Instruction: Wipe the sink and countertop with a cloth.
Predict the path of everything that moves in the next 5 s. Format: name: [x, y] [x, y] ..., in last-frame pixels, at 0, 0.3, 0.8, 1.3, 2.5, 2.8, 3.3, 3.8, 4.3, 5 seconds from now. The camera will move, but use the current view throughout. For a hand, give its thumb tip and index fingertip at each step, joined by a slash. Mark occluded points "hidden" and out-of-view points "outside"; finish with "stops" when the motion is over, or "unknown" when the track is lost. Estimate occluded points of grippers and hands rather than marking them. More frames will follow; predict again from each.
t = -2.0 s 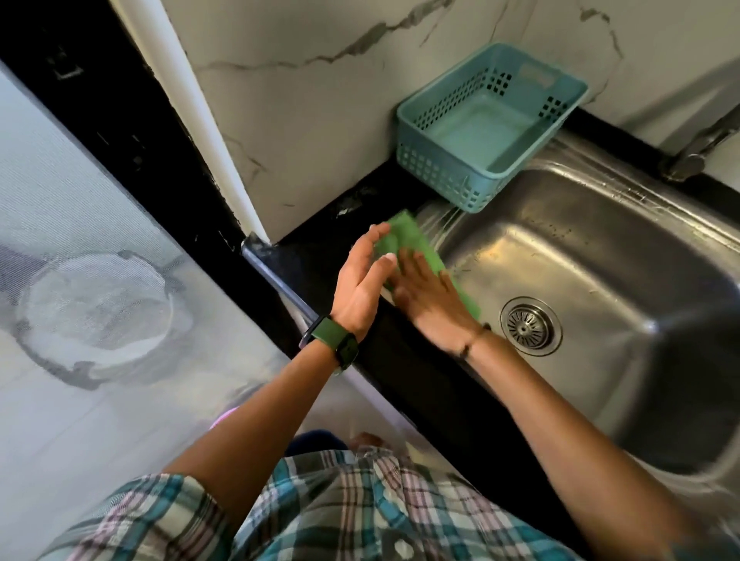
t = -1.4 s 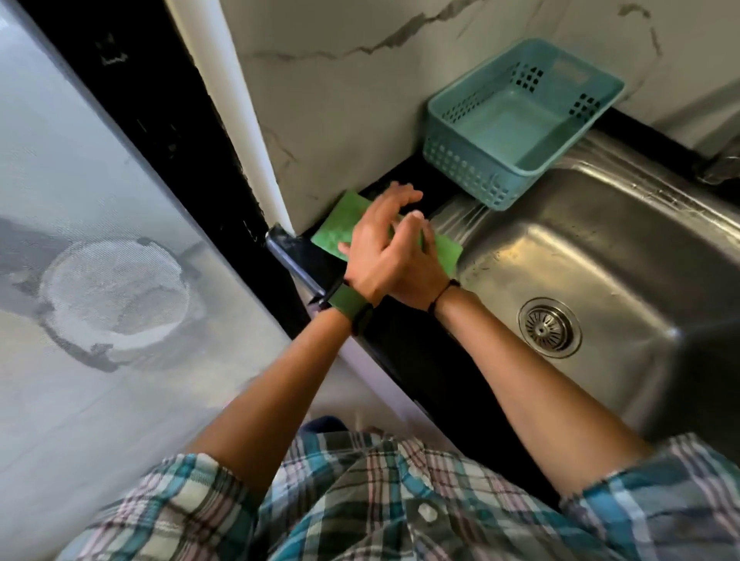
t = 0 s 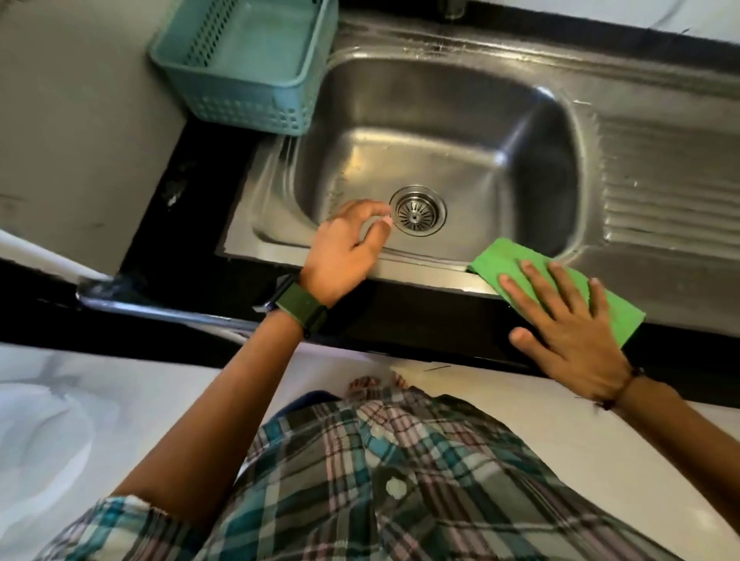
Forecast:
green cloth: [557, 296] [315, 274] [685, 299] [349, 247] [717, 300] outside [612, 243] outside [655, 225] [669, 244]
left hand: [384, 218]/[390, 209] [380, 208]/[387, 199] [450, 218]/[457, 216] [454, 205]/[463, 199] [675, 248]/[663, 230] [683, 248]/[654, 223] [669, 223]/[641, 209] [668, 223]/[641, 212] [626, 205]/[597, 191] [652, 169]/[615, 147]
right hand: [507, 323]/[501, 280] [298, 329]/[293, 300] [657, 314]/[646, 281] [398, 307]/[401, 304] [714, 313]/[686, 298] outside [601, 281]/[579, 244] outside/[728, 267] [597, 219]/[578, 187] [604, 233]/[609, 188]

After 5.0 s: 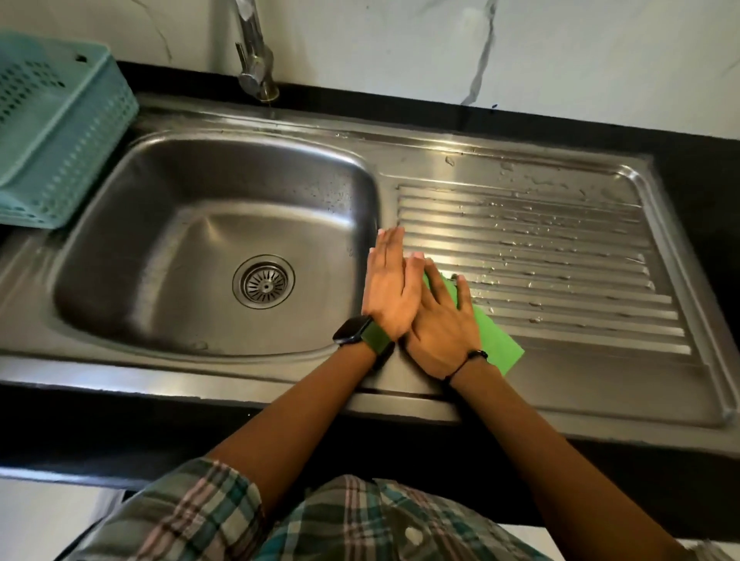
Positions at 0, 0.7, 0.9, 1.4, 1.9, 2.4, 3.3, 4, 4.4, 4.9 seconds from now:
green cloth: [459, 323] [417, 207] [490, 229] [424, 224] [502, 249] [416, 220] [472, 270] [481, 300] [504, 309] [537, 336]
left hand: [415, 251]/[400, 225] [409, 260]/[387, 227] [412, 260]/[390, 229] [413, 254]/[389, 221] [398, 250]/[382, 224] [406, 249]/[383, 224] [398, 252]/[382, 226] [405, 255]/[392, 229] [411, 251]/[399, 226] [412, 260]/[397, 235]
right hand: [396, 313]/[401, 265] [380, 189]/[383, 160] [453, 201]/[460, 175] [387, 209]/[389, 179] [469, 212]/[497, 192] [371, 213]/[366, 185] [437, 243]/[454, 211] [441, 286]/[452, 248] [455, 296]/[472, 258] [497, 321]/[504, 282]

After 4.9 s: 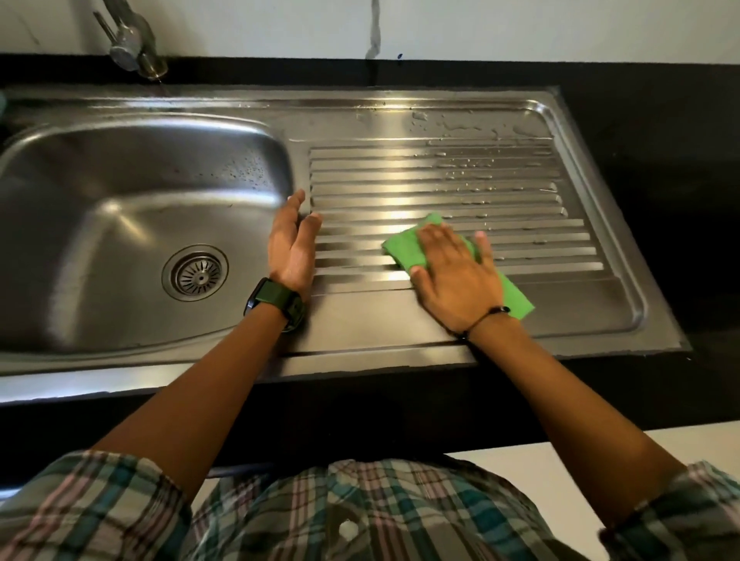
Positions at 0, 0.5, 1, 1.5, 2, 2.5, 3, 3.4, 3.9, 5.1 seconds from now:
green cloth: [458, 274] [375, 282] [461, 287] [387, 284] [537, 281] [435, 268] [591, 277] [564, 267] [529, 250] [435, 248]
left hand: [320, 217]/[308, 196] [321, 213]/[312, 189] [321, 216]/[313, 193] [342, 221]/[335, 193] [440, 253]/[437, 217] [426, 233]/[424, 211] [422, 241]/[416, 217] [431, 234]/[422, 211] [421, 238]/[413, 218] [410, 207]/[406, 191]
right hand: [416, 266]/[422, 227] [315, 297]/[306, 253] [433, 287]/[438, 246] [335, 298]/[320, 267] [534, 275]/[530, 250] [394, 294]/[403, 252] [580, 279]/[579, 251] [550, 260]/[544, 245] [512, 267]/[508, 234] [394, 262]/[384, 222]

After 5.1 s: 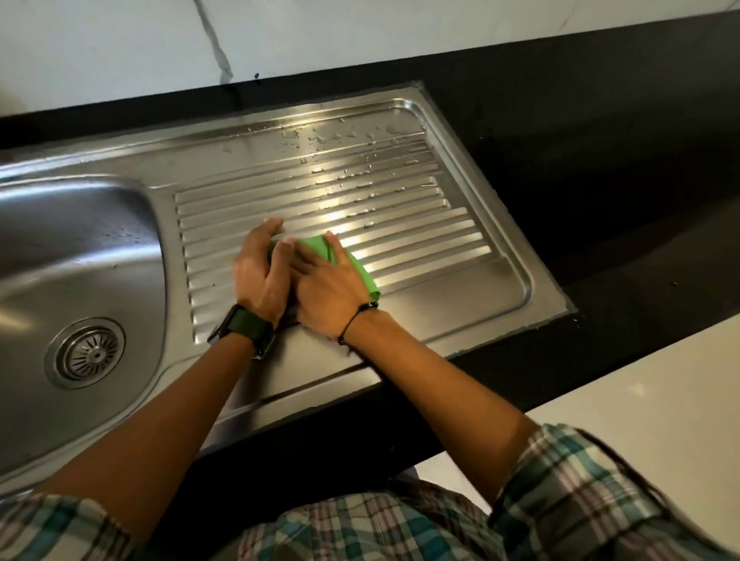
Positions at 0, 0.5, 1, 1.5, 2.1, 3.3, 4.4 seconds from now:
green cloth: [327, 270] [458, 229] [284, 258] [452, 214] [296, 239] [349, 206] [429, 182]
left hand: [281, 238]/[280, 220] [233, 206]/[252, 212] [210, 207]/[220, 199] [216, 209]/[222, 197] [227, 206]/[233, 194] [226, 209]/[228, 193] [219, 211]/[221, 195]
right hand: [286, 295]/[267, 256] [443, 225]/[448, 205] [236, 280]/[223, 238] [451, 221]/[441, 194] [282, 252]/[271, 216] [330, 217]/[342, 189] [413, 189]/[413, 172]

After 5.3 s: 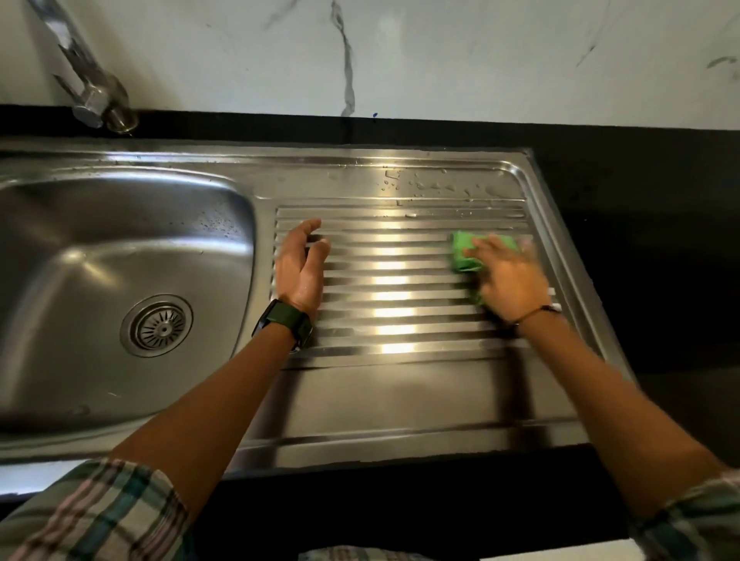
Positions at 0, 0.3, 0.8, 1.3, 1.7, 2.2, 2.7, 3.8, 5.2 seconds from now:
green cloth: [483, 260] [517, 260] [346, 260] [435, 219] [468, 264] [468, 254] [399, 238] [467, 234] [411, 209]
left hand: [323, 241]/[323, 221] [327, 241]/[326, 218] [323, 241]/[323, 219] [321, 236]/[321, 218] [327, 240]/[325, 218] [317, 217]/[309, 198] [335, 217]/[327, 204] [335, 211]/[328, 199] [293, 182]/[280, 171]
right hand: [486, 283]/[467, 249] [499, 266]/[501, 242] [324, 255]/[319, 238] [443, 212]/[451, 201] [488, 263]/[524, 218] [420, 242]/[436, 220] [371, 246]/[364, 221] [414, 229]/[438, 209] [368, 214]/[374, 192]

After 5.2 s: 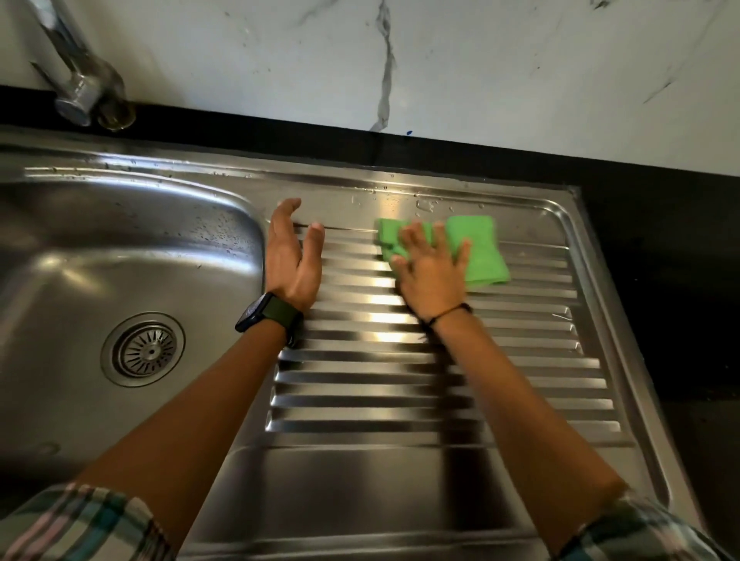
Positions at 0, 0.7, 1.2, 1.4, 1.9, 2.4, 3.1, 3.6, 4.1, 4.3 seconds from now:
green cloth: [445, 251] [439, 250] [564, 275] [489, 264] [399, 232] [559, 219] [404, 193] [555, 206] [339, 189] [279, 178]
left hand: [318, 220]/[301, 197] [321, 224]/[303, 200] [322, 225]/[303, 200] [325, 224]/[307, 200] [358, 237]/[344, 212] [377, 227]/[361, 191] [366, 223]/[355, 190] [369, 218]/[355, 187] [311, 222]/[297, 174] [272, 219]/[249, 185]
right hand: [395, 252]/[403, 225] [408, 271]/[387, 246] [514, 282]/[515, 256] [441, 278]/[444, 247] [376, 250]/[367, 220] [539, 235]/[549, 211] [415, 217]/[391, 182] [544, 234]/[544, 212] [332, 208]/[323, 171] [273, 209]/[260, 173]

